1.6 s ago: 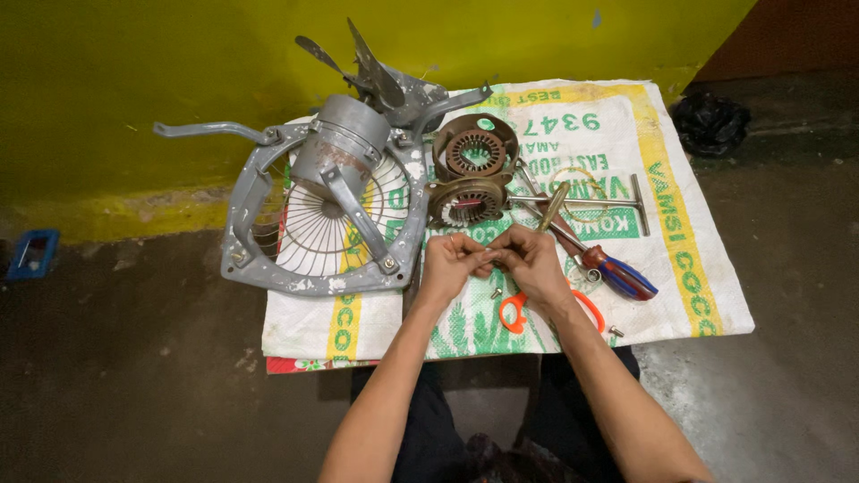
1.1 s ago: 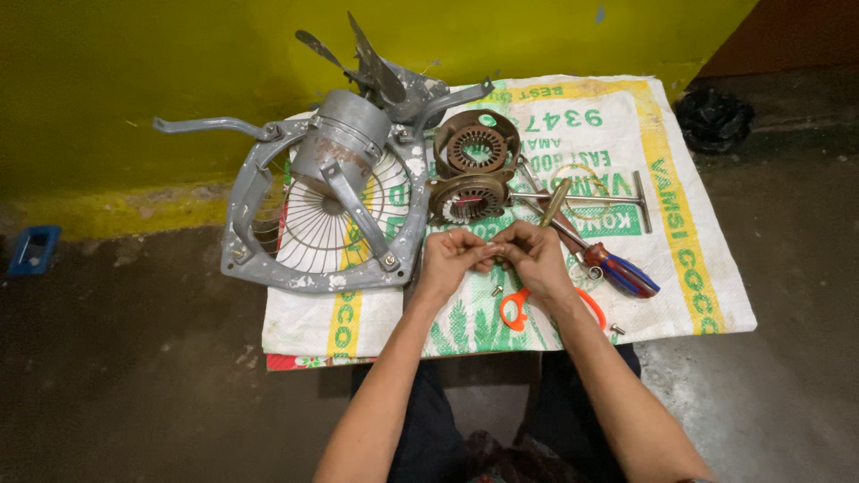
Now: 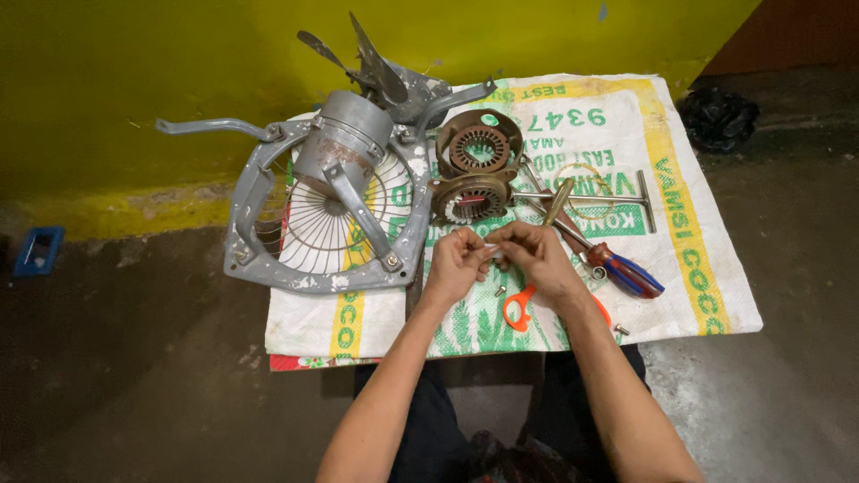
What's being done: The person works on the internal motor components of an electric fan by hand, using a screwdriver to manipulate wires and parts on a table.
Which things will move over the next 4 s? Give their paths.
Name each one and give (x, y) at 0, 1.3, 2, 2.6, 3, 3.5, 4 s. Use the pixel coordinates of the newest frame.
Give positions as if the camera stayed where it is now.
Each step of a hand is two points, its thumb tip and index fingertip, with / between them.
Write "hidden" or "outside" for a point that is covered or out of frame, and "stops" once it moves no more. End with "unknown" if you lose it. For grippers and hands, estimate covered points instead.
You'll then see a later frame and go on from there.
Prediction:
left hand: (490, 250)/(485, 253) (492, 248)/(493, 244) (485, 242)/(487, 238) (495, 247)/(492, 239) (488, 240)/(482, 247) (479, 234)/(474, 243) (494, 242)/(487, 243)
right hand: (500, 249)/(492, 245) (505, 233)/(503, 240) (494, 250)/(492, 250) (490, 252)/(496, 257) (490, 249)/(499, 250) (487, 250)/(496, 251) (529, 230)/(549, 241)

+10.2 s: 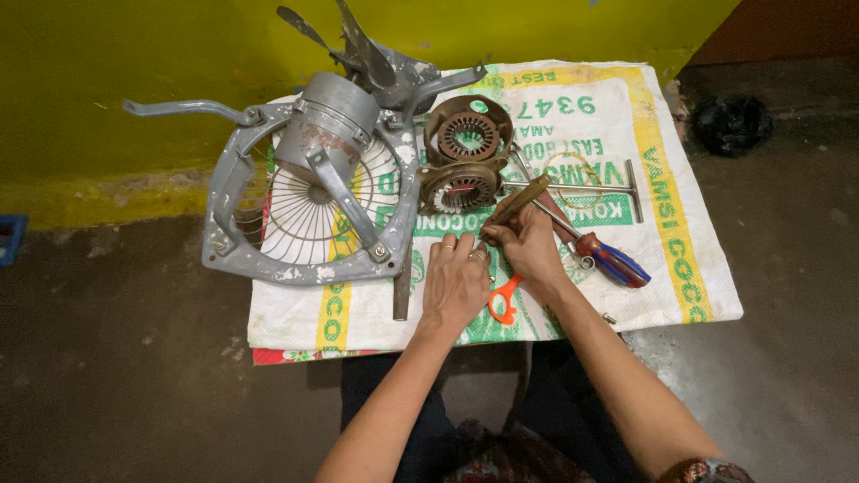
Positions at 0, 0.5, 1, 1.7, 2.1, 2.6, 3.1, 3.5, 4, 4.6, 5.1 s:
olive-brown handled pointed tool: (518, 203) (516, 202) (528, 211) (529, 248) (528, 248) (525, 250) (526, 251) (525, 252) (523, 256) (523, 259) (535, 198)
left hand: (483, 262)/(482, 253) (482, 264)/(480, 255) (477, 247)/(477, 227) (480, 245)/(484, 229) (480, 249)/(481, 233) (478, 251)/(481, 231) (479, 251)/(479, 230) (479, 252)/(479, 232) (480, 252)/(480, 233) (479, 256)/(479, 234) (477, 254)/(477, 242)
right hand: (491, 229)/(495, 216) (489, 226)/(494, 215) (496, 230)/(502, 219) (497, 248)/(498, 241) (495, 247)/(496, 243) (494, 248)/(493, 243) (494, 249)/(493, 244) (493, 252)/(493, 245) (494, 254)/(495, 250) (495, 257)/(497, 254) (509, 225)/(515, 221)

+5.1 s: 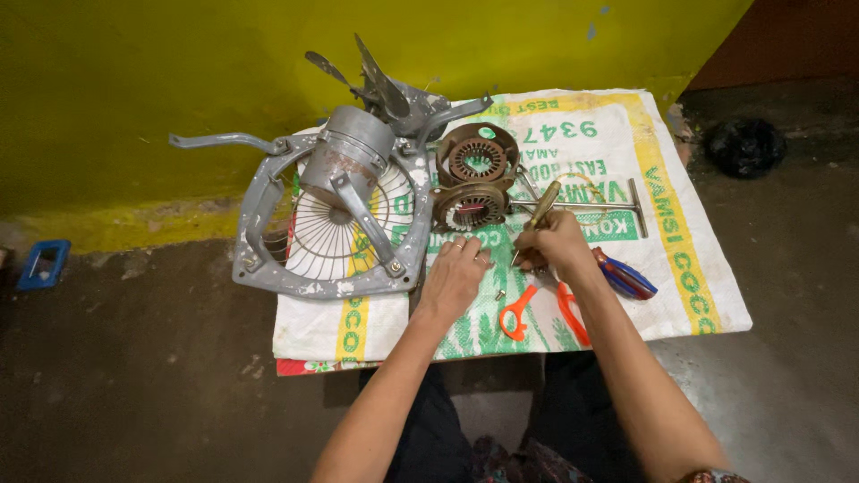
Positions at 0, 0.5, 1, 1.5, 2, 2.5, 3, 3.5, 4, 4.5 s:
left hand: (485, 266)/(484, 255) (473, 254)/(473, 241) (484, 249)/(483, 249) (477, 244)/(478, 246) (480, 246)/(478, 246) (476, 244)/(476, 244) (478, 255)/(480, 248) (482, 263)/(486, 247) (478, 257)/(482, 249) (478, 250)/(480, 239)
right hand: (516, 238)/(521, 234) (497, 255)/(500, 236) (491, 255)/(489, 248) (483, 263)/(486, 241) (483, 261)/(485, 244) (482, 260)/(486, 242) (485, 257)/(486, 253) (489, 257)/(489, 253) (485, 259)/(492, 256) (489, 249)/(487, 246)

